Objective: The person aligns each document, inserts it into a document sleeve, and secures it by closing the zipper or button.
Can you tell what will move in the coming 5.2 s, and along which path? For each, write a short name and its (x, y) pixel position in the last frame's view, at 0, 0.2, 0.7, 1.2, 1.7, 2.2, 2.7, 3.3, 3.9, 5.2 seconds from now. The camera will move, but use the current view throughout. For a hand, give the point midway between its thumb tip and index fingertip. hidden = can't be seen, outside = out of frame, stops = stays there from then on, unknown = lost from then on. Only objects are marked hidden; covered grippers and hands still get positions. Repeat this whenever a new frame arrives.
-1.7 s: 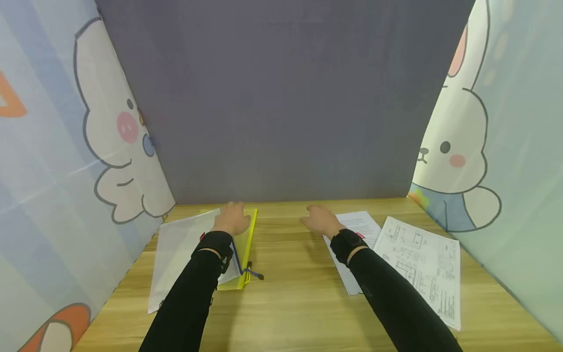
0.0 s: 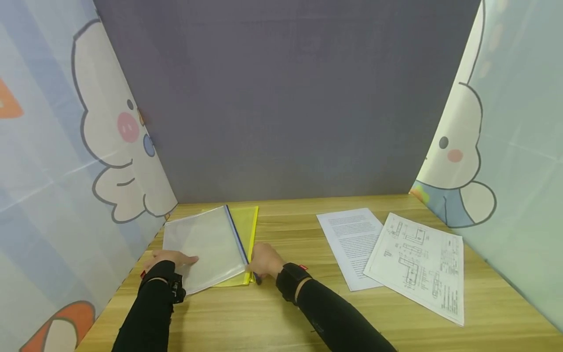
clear document sleeve with blue zipper: (204, 247) (208, 245) (220, 239) (235, 235) (254, 233) (278, 240) (290, 250) (291, 250) (289, 249) hidden
yellow document sleeve: (220, 244) (221, 245) (226, 246) (228, 245) (227, 243) (231, 239) stops
left hand: (167, 259) (168, 254) (186, 242) (207, 238) (230, 232) (253, 236) (267, 260) (258, 257) (287, 262) unknown
right hand: (247, 275) (248, 275) (264, 265) (268, 254) (286, 245) (310, 257) (326, 279) (346, 295) (345, 288) (349, 301)

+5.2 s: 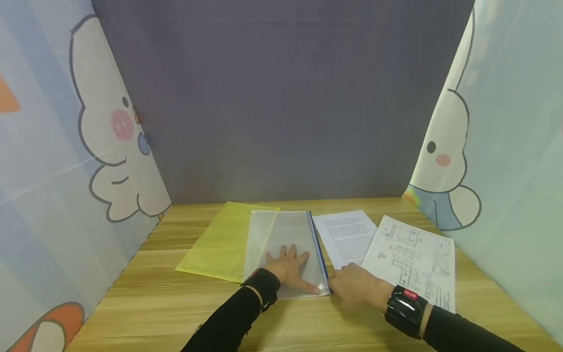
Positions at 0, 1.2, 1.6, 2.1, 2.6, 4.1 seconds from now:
right hand: (344, 302) (339, 294) (337, 291) (335, 285) (333, 281) (330, 272)

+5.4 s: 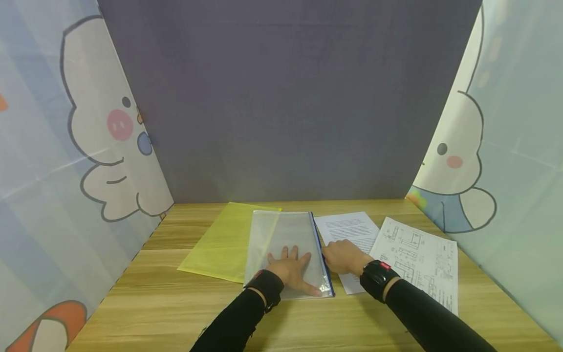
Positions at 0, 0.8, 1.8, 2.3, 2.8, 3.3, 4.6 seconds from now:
right hand: (329, 264) (328, 258) (328, 258) (327, 254) (325, 251) (324, 249) (323, 246)

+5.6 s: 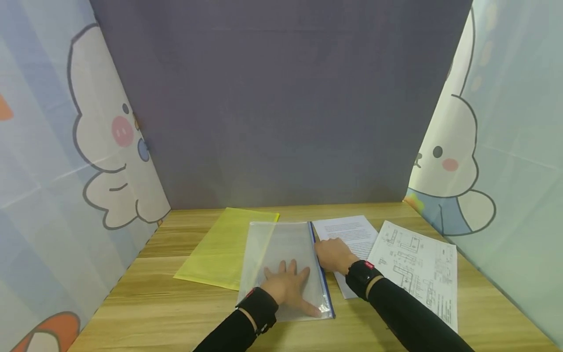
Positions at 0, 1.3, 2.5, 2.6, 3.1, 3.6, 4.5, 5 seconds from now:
clear document sleeve with blue zipper: (283, 267) (282, 281) stops
left hand: (315, 296) (309, 277) unknown
right hand: (322, 260) (325, 274) (325, 276) (325, 276) (323, 271) (324, 270) (322, 265) (322, 261)

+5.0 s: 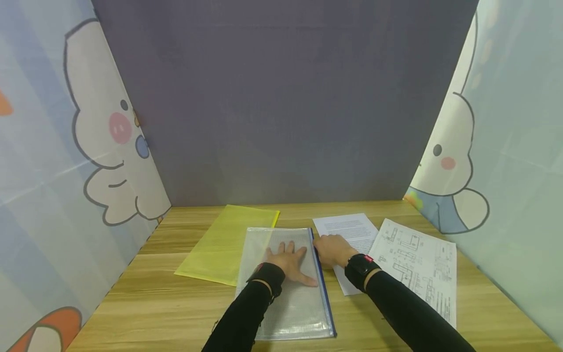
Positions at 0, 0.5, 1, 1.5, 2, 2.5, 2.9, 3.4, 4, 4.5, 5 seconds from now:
clear document sleeve with blue zipper: (282, 279) (283, 278) (283, 278) (282, 279) (282, 279) (283, 278) (281, 282) (279, 292) (279, 294) (279, 293) hidden
right hand: (321, 258) (319, 253) (318, 250) (318, 249) (318, 246) (317, 245) (316, 247) (318, 254) (320, 260) (319, 256) (319, 254)

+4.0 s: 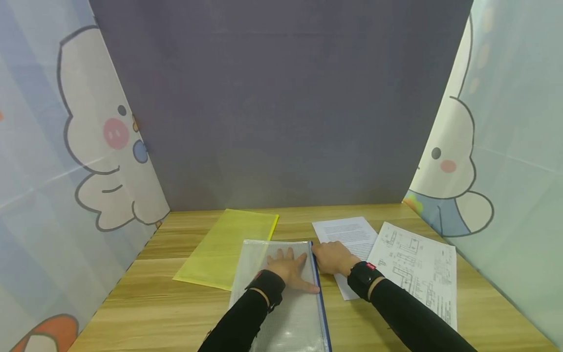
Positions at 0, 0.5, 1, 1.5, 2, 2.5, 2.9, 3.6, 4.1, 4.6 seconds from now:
right hand: (319, 264) (319, 260) (318, 258) (316, 256) (317, 255) (317, 252) (317, 250) (318, 249) (316, 252) (319, 259)

